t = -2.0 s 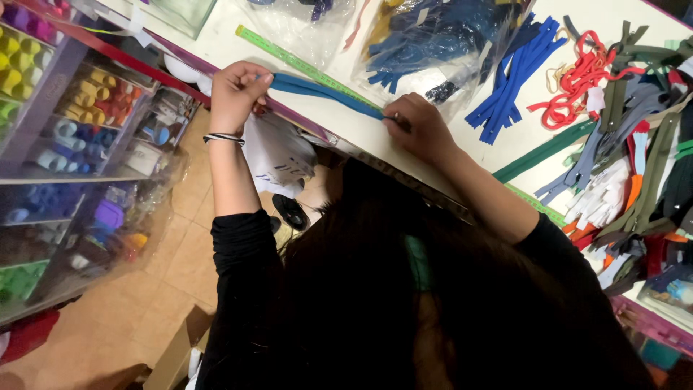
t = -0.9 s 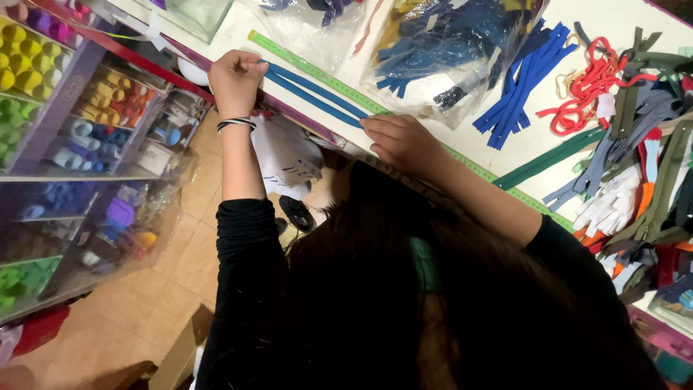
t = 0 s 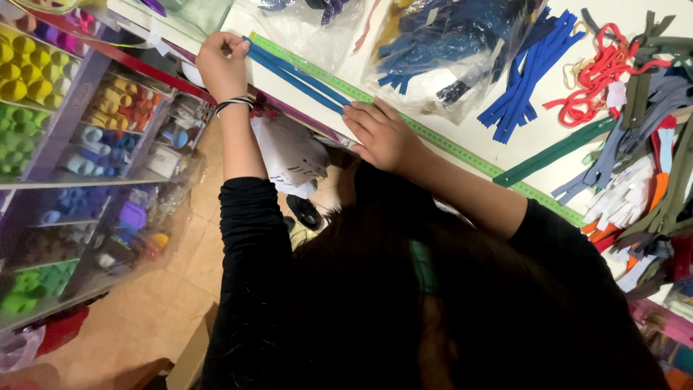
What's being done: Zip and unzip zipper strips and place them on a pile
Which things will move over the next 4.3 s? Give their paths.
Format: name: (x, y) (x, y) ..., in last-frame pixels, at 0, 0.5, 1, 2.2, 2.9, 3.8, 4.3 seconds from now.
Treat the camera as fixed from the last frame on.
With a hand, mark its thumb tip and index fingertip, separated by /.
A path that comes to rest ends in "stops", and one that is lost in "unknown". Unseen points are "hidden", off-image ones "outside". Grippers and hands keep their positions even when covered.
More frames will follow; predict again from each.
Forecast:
teal zipper: (298, 77) (300, 77) (298, 76) (295, 75) (295, 75) (297, 77) (308, 127)
left hand: (244, 45)/(242, 46) (244, 44)/(242, 46) (242, 43)/(240, 47) (233, 42)/(232, 41) (234, 43)/(234, 47) (234, 43)/(235, 49) (272, 66)/(274, 70)

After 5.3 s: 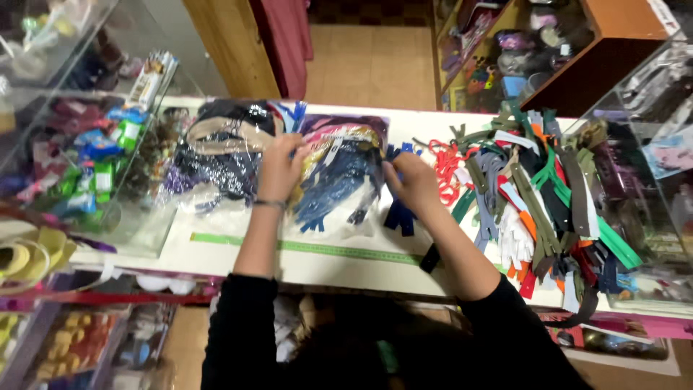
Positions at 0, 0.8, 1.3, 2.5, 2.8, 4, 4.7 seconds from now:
teal zipper: (297, 128) (285, 174) stops
royal blue zipper: (398, 190) (394, 189) (348, 229) (304, 239) (292, 241) (277, 259) (238, 246)
left hand: (309, 150)/(306, 148) (388, 221)/(381, 199) (326, 228)/(327, 223) (282, 252)/(266, 247) (322, 251)/(319, 248) (235, 257)/(236, 252) (231, 252)/(196, 241)
right hand: (384, 166)/(393, 174) (391, 163)/(407, 164) (346, 232)/(355, 222) (331, 241)/(336, 245) (332, 252)/(330, 246) (319, 269)/(311, 263) (288, 282)/(278, 252)

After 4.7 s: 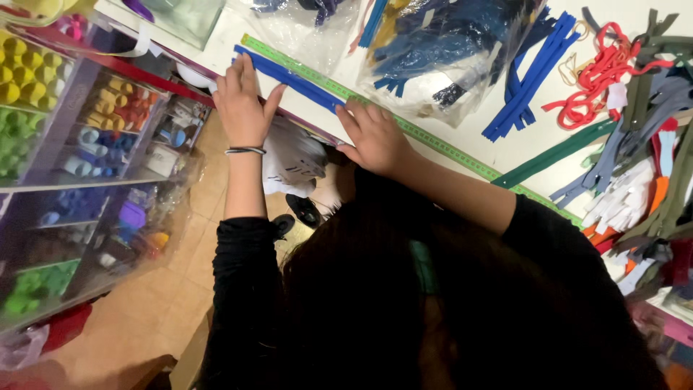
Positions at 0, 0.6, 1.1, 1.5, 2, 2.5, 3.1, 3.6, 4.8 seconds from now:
royal blue zipper: (292, 79) (290, 74) (351, 89) (446, 44) stops
royal blue zipper: hidden hidden hidden hidden (548, 80) (563, 100) (427, 121) (395, 117) (339, 103)
left hand: (283, 84)/(245, 52) (254, 68)/(243, 49) (321, 109)/(309, 110) (420, 97)/(414, 90) (440, 95)/(428, 75) (413, 115)/(401, 75) (400, 112)/(403, 109) (357, 112)/(351, 104) (356, 125)/(349, 114)
right hand: (338, 146)/(339, 107) (328, 144)/(339, 103) (379, 135)/(393, 138) (425, 93)/(428, 68) (533, 81)/(566, 78) (560, 71)/(567, 80) (435, 133)/(430, 129) (360, 126)/(370, 121) (362, 129)/(363, 122)

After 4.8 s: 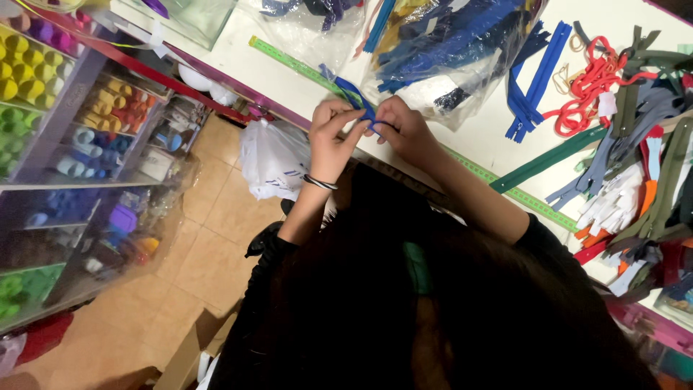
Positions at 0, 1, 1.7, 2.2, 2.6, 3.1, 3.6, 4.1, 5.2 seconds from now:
royal blue zipper: (355, 96) (340, 106) (300, 73) (318, 72) (364, 93) (466, 46) (448, 47) (448, 47) hidden
royal blue zipper: (520, 102) (520, 102) (520, 102) (520, 102) (520, 102) (520, 102) (512, 101) (406, 89) (349, 105)
left hand: (370, 120)/(363, 108) (303, 87)/(301, 85) (279, 64)/(253, 42) (275, 76)/(274, 61) (334, 110)/(324, 112) (427, 83)/(411, 89) (442, 123)/(435, 120) (367, 94)/(371, 94) (308, 98)/(276, 85)
right hand: (374, 125)/(374, 118) (387, 139)/(392, 135) (340, 138)/(340, 103) (342, 139)/(346, 118) (373, 135)/(375, 128) (450, 112)/(448, 108) (502, 107)/(512, 97) (396, 102)/(403, 97) (393, 117)/(392, 123)

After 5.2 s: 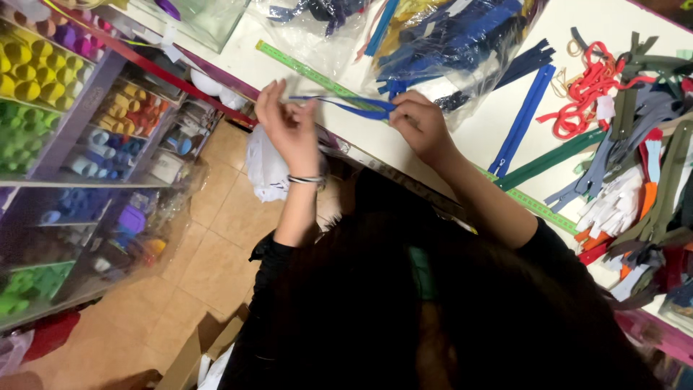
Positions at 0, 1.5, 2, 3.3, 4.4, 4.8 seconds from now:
royal blue zipper: (352, 105) (344, 110) (310, 97) (385, 90) (434, 65) (434, 65)
royal blue zipper: (523, 120) (523, 120) (523, 120) (523, 120) (529, 116) (471, 88)
left hand: (312, 96)/(282, 83) (310, 91)/(308, 98) (276, 70)/(272, 75) (350, 122)/(351, 116) (444, 158)/(453, 130) (405, 119)/(403, 111)
right hand: (393, 116)/(392, 122) (384, 128)/(386, 126) (362, 131)/(352, 127) (422, 119)/(431, 126) (505, 105)/(508, 121) (439, 95)/(440, 126)

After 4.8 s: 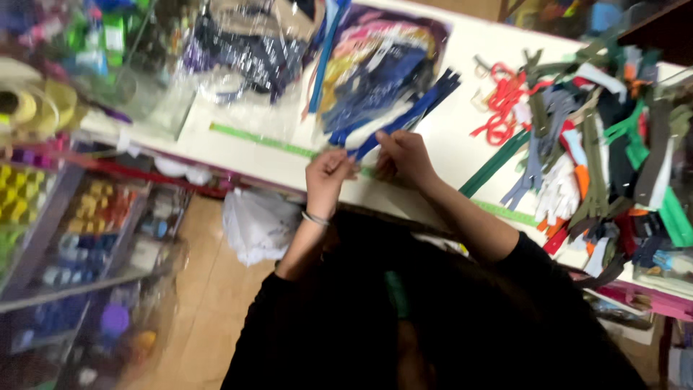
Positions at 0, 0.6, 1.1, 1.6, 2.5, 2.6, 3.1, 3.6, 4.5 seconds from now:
royal blue zipper: (392, 127) (373, 159) (296, 165) (292, 156) (296, 165) (294, 164) (255, 149) (257, 143) (372, 100)
left hand: (352, 160)/(349, 154) (321, 174)/(314, 163) (252, 160)/(248, 161) (327, 174)/(324, 168) (255, 158)/(257, 153) (260, 160)/(256, 156) (233, 153)/(218, 139) (222, 144)/(214, 134) (356, 135)/(348, 143)
right hand: (374, 134)/(383, 160) (328, 170)/(332, 181) (340, 170)/(344, 173) (335, 178)/(335, 170) (340, 173)/(336, 176) (337, 172)/(336, 177) (313, 170)/(294, 159) (301, 171)/(300, 157) (381, 150)/(400, 164)

